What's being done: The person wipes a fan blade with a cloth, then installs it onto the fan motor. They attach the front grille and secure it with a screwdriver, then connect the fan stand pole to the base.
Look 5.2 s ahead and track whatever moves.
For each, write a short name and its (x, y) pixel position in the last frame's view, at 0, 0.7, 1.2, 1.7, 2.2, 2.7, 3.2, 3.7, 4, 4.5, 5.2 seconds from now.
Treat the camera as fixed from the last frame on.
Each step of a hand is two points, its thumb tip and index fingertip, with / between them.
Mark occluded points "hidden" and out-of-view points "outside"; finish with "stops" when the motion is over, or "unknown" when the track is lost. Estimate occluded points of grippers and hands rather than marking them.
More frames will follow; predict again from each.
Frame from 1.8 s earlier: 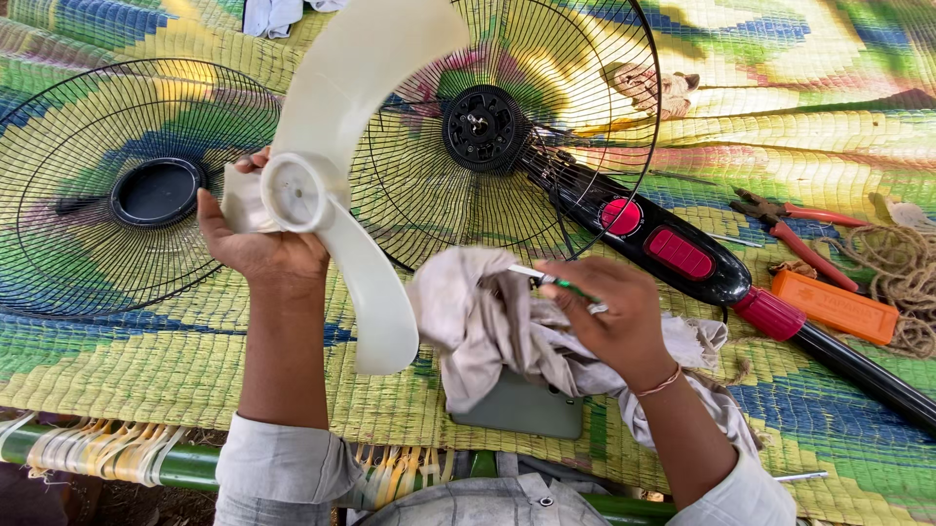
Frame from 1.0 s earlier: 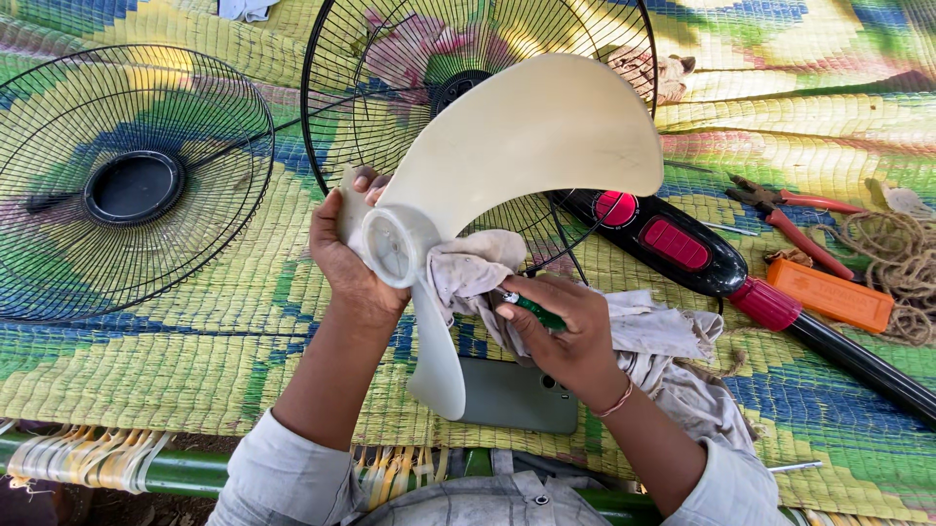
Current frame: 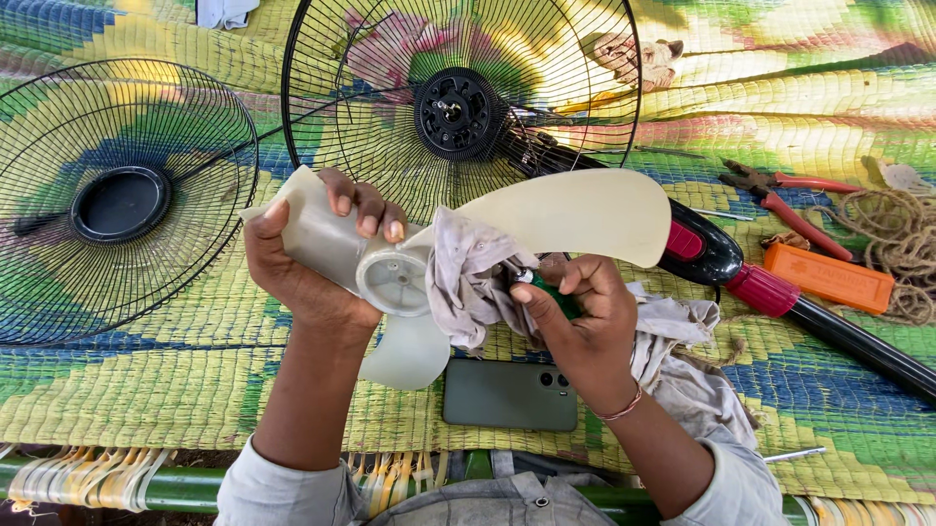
white three-blade fan propeller: (396, 281) (370, 258) (322, 234) (344, 214) (349, 202) (327, 211) (301, 202) (372, 207) (464, 245) (460, 281) (512, 97)
pale grey cloth: (563, 300) (556, 239) (668, 217) (700, 281) (710, 252) stops
green-handled screwdriver: (535, 283) (615, 234) (769, 206) (765, 218) (753, 189) (716, 196) (687, 202) (676, 210) stops
left hand: (276, 208)/(340, 218) (230, 215)/(294, 202) (211, 208)/(248, 190) (209, 206)/(265, 178) (274, 219)/(292, 182) (245, 218)/(280, 193) (220, 218)/(254, 189) (287, 218)/(328, 178) (358, 218)/(423, 175) (341, 199)/(377, 186) (304, 162)/(294, 146)
right hand: (528, 291)/(563, 290) (595, 244)/(630, 252) (785, 192)/(794, 204) (816, 200)/(829, 195) (772, 199)/(819, 174) (707, 217)/(728, 176) (687, 221)/(693, 198) (526, 299)/(521, 239) (519, 336)/(514, 259) (468, 391)/(458, 328) (573, 244)/(568, 231)

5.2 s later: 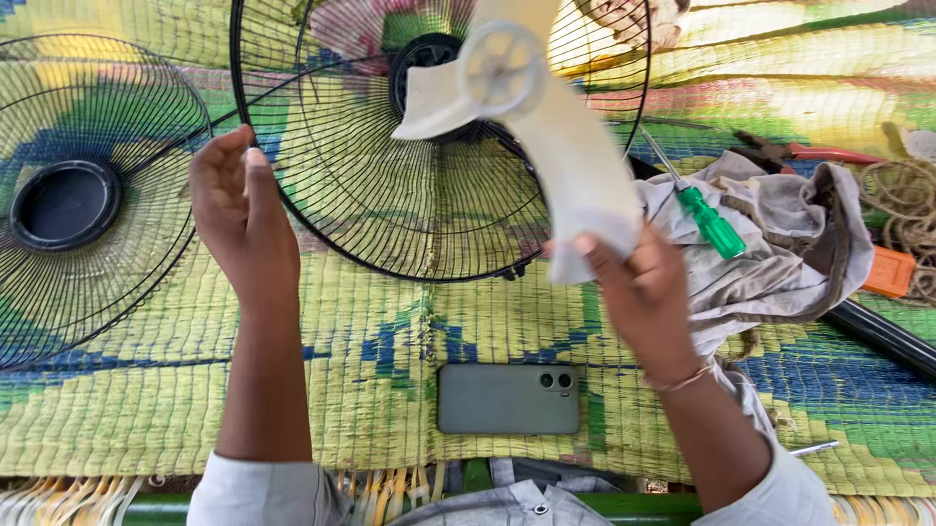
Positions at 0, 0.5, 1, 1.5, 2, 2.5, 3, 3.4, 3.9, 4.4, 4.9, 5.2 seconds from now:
white three-blade fan propeller: (502, 69) (561, 46) (577, 43) (548, 42) (525, 22) (471, 72) (419, 97) (417, 86) stops
black pedestal fan with rear grille: (439, 85) (444, 89) (465, 79) (457, 85) (459, 93) (449, 98) stops
left hand: (262, 155)/(249, 136) (290, 180)/(292, 168) (281, 164)/(283, 163) (287, 180)/(286, 177) (306, 192)/(263, 169) (275, 155)/(316, 125) (380, 190)/(357, 148) (386, 191)/(358, 147) (416, 204)/(355, 147) (431, 209)/(363, 150) (392, 180)/(321, 144) (263, 155)/(181, 126)
right hand: (577, 244)/(571, 226) (625, 215)/(615, 193) (648, 207)/(644, 191) (626, 199)/(619, 189) (631, 187)/(637, 170) (596, 178)/(596, 170) (563, 181)/(581, 156) (577, 186)/(599, 132) (589, 187)/(612, 133) (582, 187)/(610, 131) (557, 217)/(557, 174) (514, 333)/(503, 330)

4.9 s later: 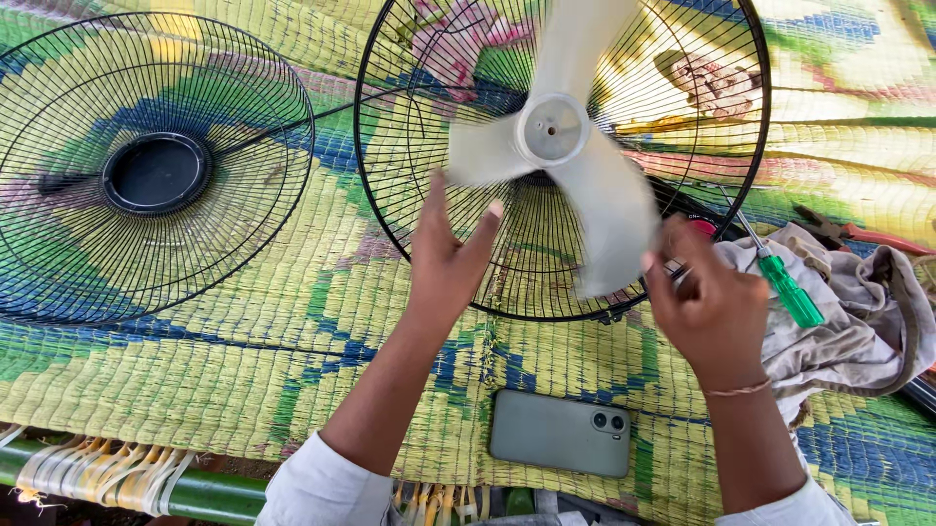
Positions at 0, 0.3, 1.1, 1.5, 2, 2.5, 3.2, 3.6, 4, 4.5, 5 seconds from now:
black front grille with flower cap: (156, 174) (156, 174) (156, 174) (156, 174) (156, 174) (156, 174) (156, 174) (156, 174) (178, 165) (179, 170) (141, 67)
left hand: (498, 207)/(436, 163) (405, 168)/(334, 129) (461, 189)/(428, 145) (462, 188)/(431, 144) (466, 194)/(438, 150) (460, 195)/(432, 151) (436, 184)/(398, 134) (369, 176)/(346, 138) (296, 233)/(280, 192) (283, 200)/(283, 183) (167, 187)/(160, 164)
right hand: (646, 267)/(656, 227) (602, 372)/(590, 367) (668, 263)/(671, 242) (666, 264)/(666, 243) (588, 229)/(668, 138) (584, 152)/(544, 65) (649, 335)/(587, 363) (669, 302)/(640, 289) (692, 284)/(672, 276) (701, 289)/(680, 282) (708, 291)/(684, 287)

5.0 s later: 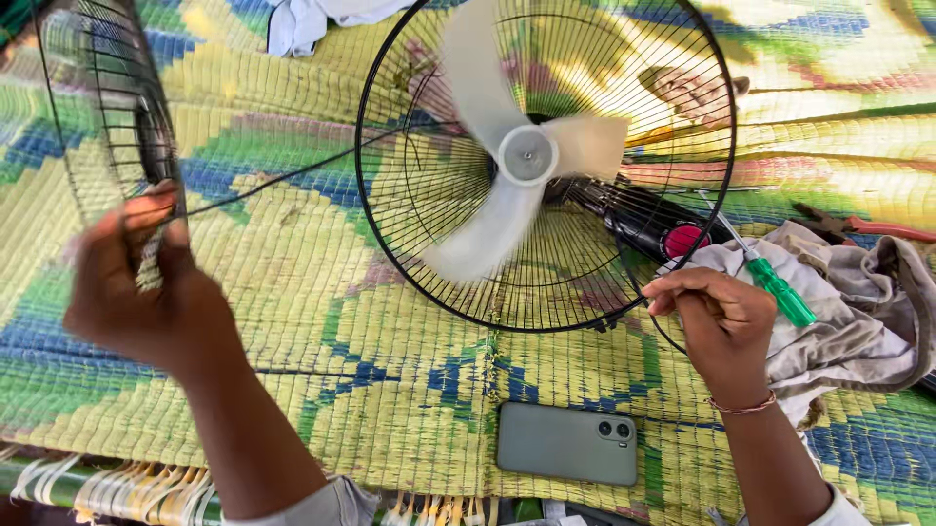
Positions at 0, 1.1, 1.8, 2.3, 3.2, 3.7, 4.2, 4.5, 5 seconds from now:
black front grille with flower cap: (146, 131) (613, 230) (541, 178) (529, 149) (523, 138) (522, 145) (519, 145) (518, 141) (512, 140)
left hand: (172, 230)/(164, 211) (365, 237)/(337, 194) (350, 182)/(316, 150) (360, 171)/(328, 149) (381, 168)/(339, 153) (386, 174)/(343, 161) (393, 175)/(346, 166) (393, 172)/(347, 163) (392, 177)/(352, 173)
right hand: (683, 283)/(658, 281) (761, 276)/(829, 215) (683, 249)/(787, 181) (673, 242)/(759, 173) (650, 238)/(735, 170) (642, 235)/(727, 166) (646, 228)/(722, 166) (657, 224)/(724, 172) (666, 204)/(715, 155)

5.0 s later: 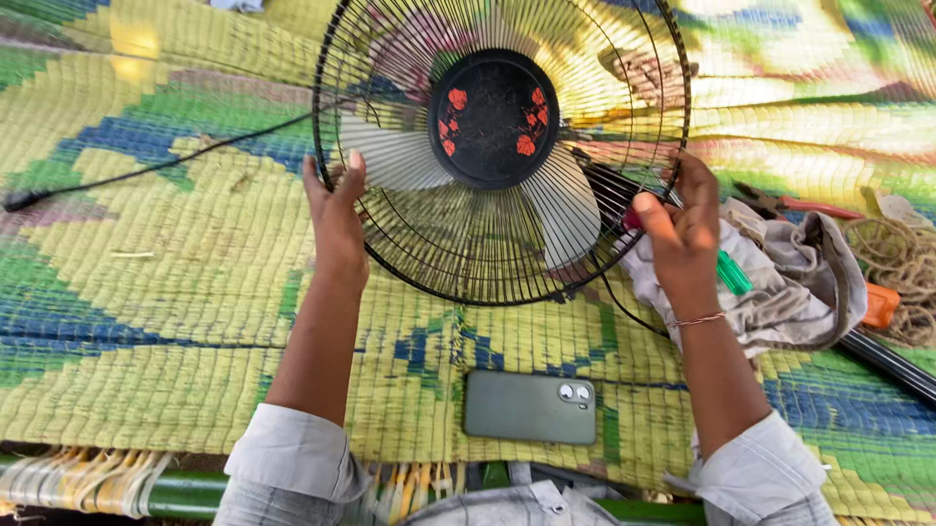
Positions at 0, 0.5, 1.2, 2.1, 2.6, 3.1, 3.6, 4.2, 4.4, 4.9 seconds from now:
green-handled screwdriver: (724, 263) (724, 263) (724, 263) (724, 263) (724, 263) (724, 263) (724, 263) (724, 263) (724, 263) (690, 247)
black front grille with flower cap: (493, 118) (501, 133) (510, 143) (530, 145) (524, 140) (516, 139) (507, 126) (488, 99) (476, 103) (473, 111)
black pedestal fan with rear grille: (494, 143) (492, 130) (500, 145) (519, 151) (515, 148) (511, 148) (507, 140) (491, 125) (478, 127) (476, 132)
left hand: (357, 157)/(310, 151) (347, 188)/(365, 195) (360, 197)/(372, 198) (367, 197)/(375, 197) (363, 196)/(371, 195) (367, 206)/(318, 158) (359, 196)/(345, 192) (340, 179)/(357, 191) (352, 203)/(374, 199) (493, 298)/(431, 255)
right hand: (639, 189)/(685, 140) outside outside outside outside unknown

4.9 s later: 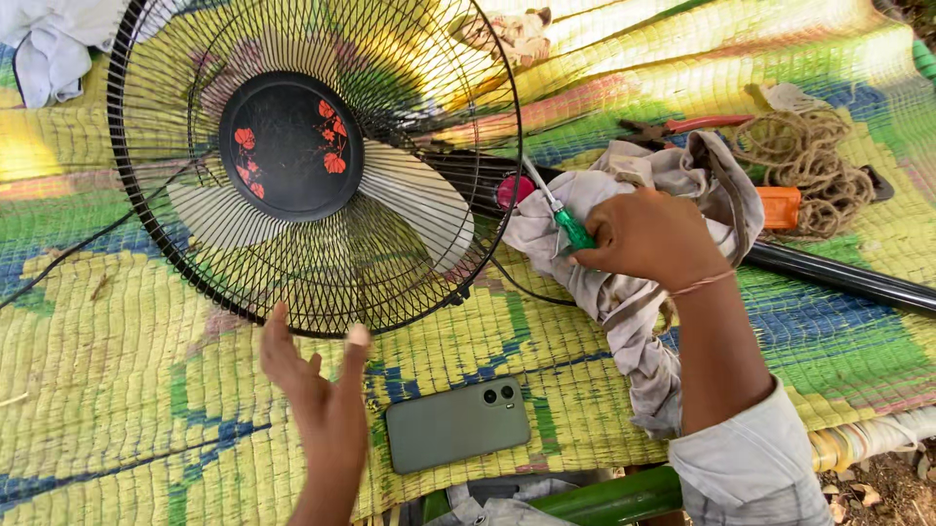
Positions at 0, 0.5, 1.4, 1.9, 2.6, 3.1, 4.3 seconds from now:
green-handled screwdriver: (563, 218) (612, 213) (553, 227) (551, 228) (546, 226) (543, 222) (536, 221)
left hand: (357, 333)/(284, 305) (466, 317)/(476, 306) (458, 303)/(475, 310) (457, 306)/(475, 310) (458, 308)/(473, 310) (457, 309)/(476, 308) (455, 310)/(470, 316)
right hand: (579, 262)/(602, 240) (660, 171)/(643, 193) (594, 185)/(574, 203) (591, 186)/(571, 203) (578, 190)/(579, 154) (574, 195)/(580, 149) (567, 190)/(571, 167)

